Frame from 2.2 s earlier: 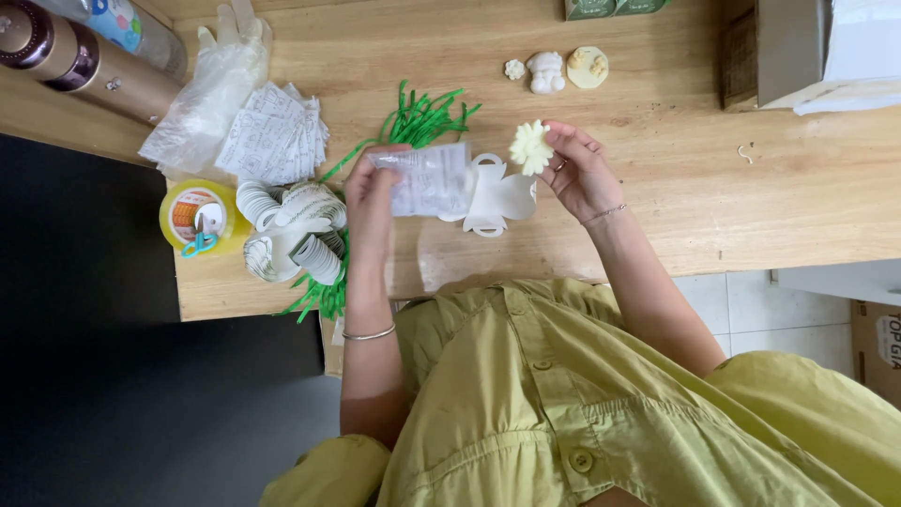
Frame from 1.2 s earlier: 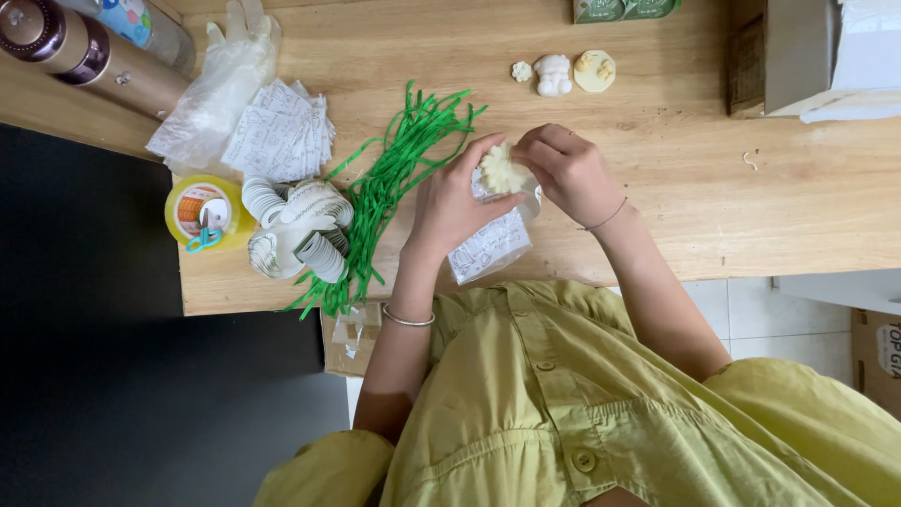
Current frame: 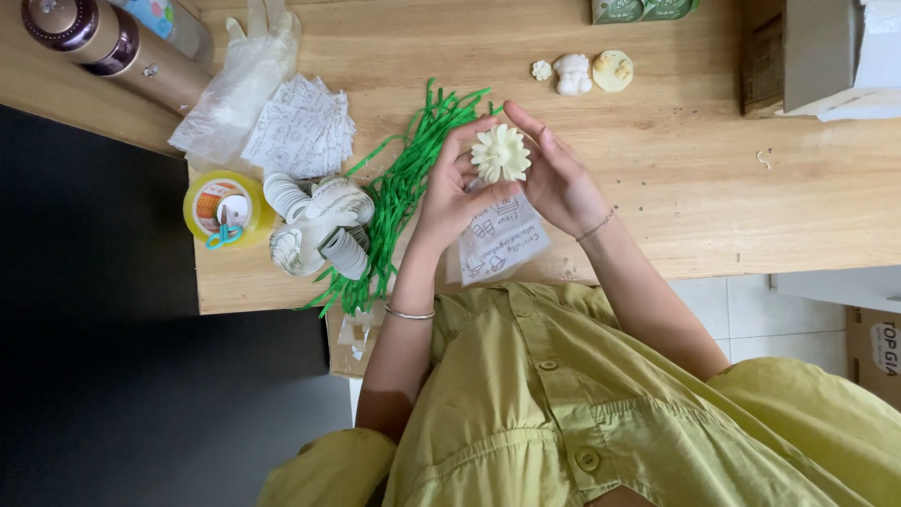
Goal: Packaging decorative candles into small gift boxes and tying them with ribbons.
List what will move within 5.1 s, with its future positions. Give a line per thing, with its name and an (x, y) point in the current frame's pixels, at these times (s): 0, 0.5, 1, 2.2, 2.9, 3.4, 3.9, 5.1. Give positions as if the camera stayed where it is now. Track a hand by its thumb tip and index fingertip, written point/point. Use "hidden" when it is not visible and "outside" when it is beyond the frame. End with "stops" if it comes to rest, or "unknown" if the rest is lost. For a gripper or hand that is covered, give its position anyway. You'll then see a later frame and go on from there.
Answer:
cream daisy-shaped candle: (500, 154) (481, 160) (475, 166) (686, 91) (633, 50) (678, 45) stops
small printed plastic bag: (501, 237) (483, 247) (474, 256) (623, 202) (542, 164) (524, 102) (505, 145) (334, 110)
left hand: (517, 189)/(491, 123) (480, 177)/(462, 126) (443, 154)/(477, 169) (617, 147)/(611, 137) (518, 182)/(502, 156) (523, 142)/(481, 113) (459, 176)/(428, 147) (329, 108)/(296, 96)
right hand: (546, 133)/(508, 109) (517, 152)/(492, 153) (505, 142)/(478, 153) (686, 118)/(700, 72) (630, 63)/(648, 37) (581, 110)/(574, 98) (539, 184)/(534, 185) (607, 131)/(604, 139)

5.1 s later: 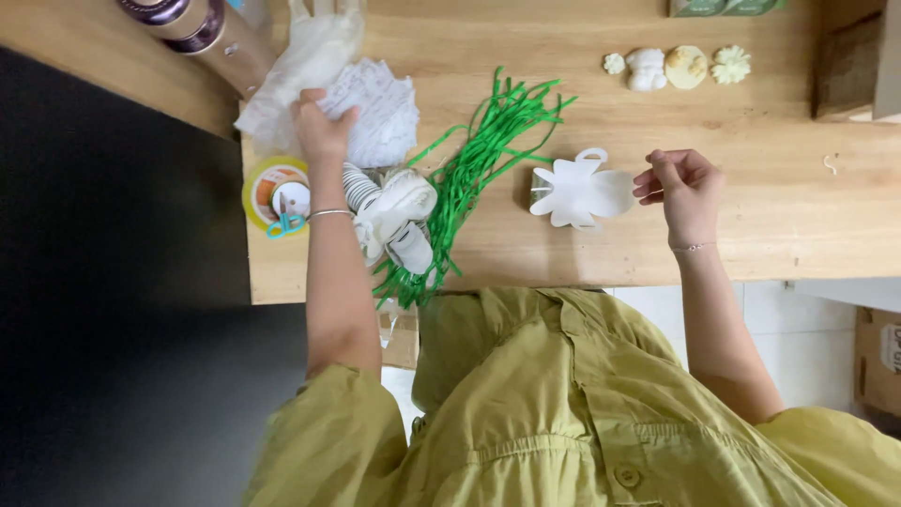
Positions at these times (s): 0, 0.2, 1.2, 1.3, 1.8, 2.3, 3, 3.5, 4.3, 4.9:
unfolded white and green gift box: (579, 190) (579, 190) (414, 217) (373, 248) (377, 209) (385, 215) (382, 206) stops
filled green and white gift box: (697, 7) (697, 7) (697, 7) (697, 7) (697, 7) (697, 7) (697, 7) (697, 7) outside (591, 193)
single green ribbon: outside outside outside outside outside outside outside outside outside (602, 191)
left hand: (358, 107)/(324, 91) (353, 121)/(320, 101) (366, 231)/(351, 218) (390, 237)/(365, 218) (351, 242)/(339, 225) (370, 230)/(335, 214) (370, 211)/(341, 207) (576, 184)/(579, 176) (593, 190)/(588, 174) (607, 215)/(600, 154)
right hand: (655, 152)/(650, 160) (645, 169)/(656, 167) (404, 201)/(398, 178) (381, 208)/(368, 180) (412, 193)/(396, 178) (413, 187)/(388, 153) (498, 181)/(484, 143) (751, 19)/(762, 9) (702, 7)/outside (610, 205)/(612, 181)

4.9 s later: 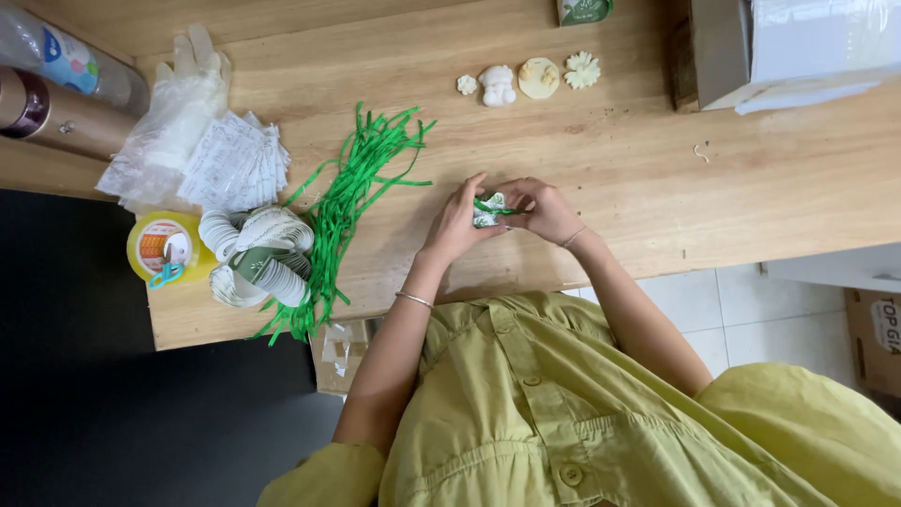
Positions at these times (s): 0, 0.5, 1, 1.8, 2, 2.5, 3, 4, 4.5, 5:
filled green and white gift box: (490, 210) (493, 215) (497, 223) (478, 204) (486, 202) (467, 213) (452, 217) (471, 212) (468, 217) (456, 205)
single green ribbon: (494, 208) (511, 218) (509, 182) (493, 169) (494, 172) (508, 183) (391, 225) (359, 218) hidden hidden
left hand: (504, 230)/(485, 173) (501, 235)/(480, 173) (510, 224)/(486, 202) (492, 206)/(468, 189) (499, 200)/(464, 192) (505, 240)/(447, 163) (337, 272)/(339, 271) (469, 207)/(447, 197) (468, 210)/(443, 198) (467, 201)/(443, 188)
right hand: (503, 221)/(501, 197) (538, 221)/(536, 223) (534, 170)/(542, 152) (492, 188)/(498, 180) (516, 175)/(520, 176) (520, 164)/(521, 160) (431, 193)/(429, 193) (482, 197)/(482, 193) (474, 201)/(482, 205) (471, 196)/(472, 196)

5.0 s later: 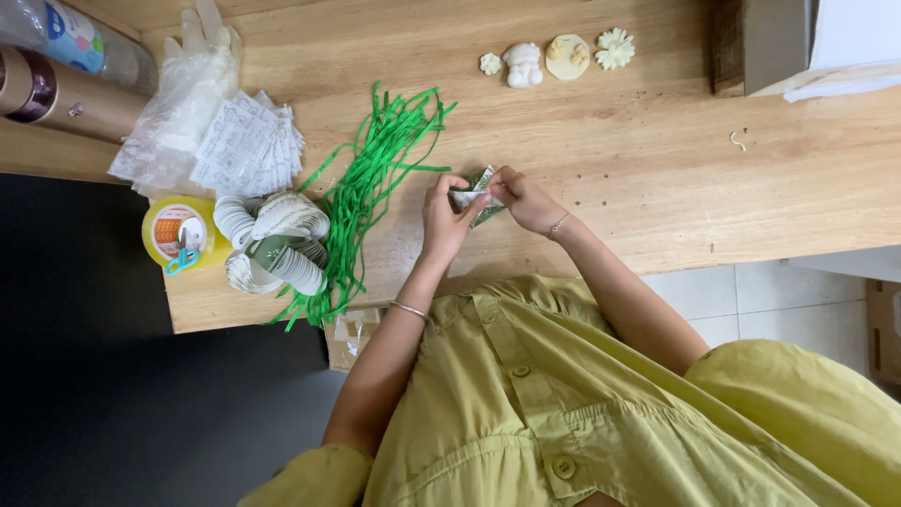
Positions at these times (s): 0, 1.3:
left hand: (489, 195)/(464, 181) (489, 211)/(468, 157)
right hand: (492, 189)/(494, 189) (551, 152)/(549, 148)

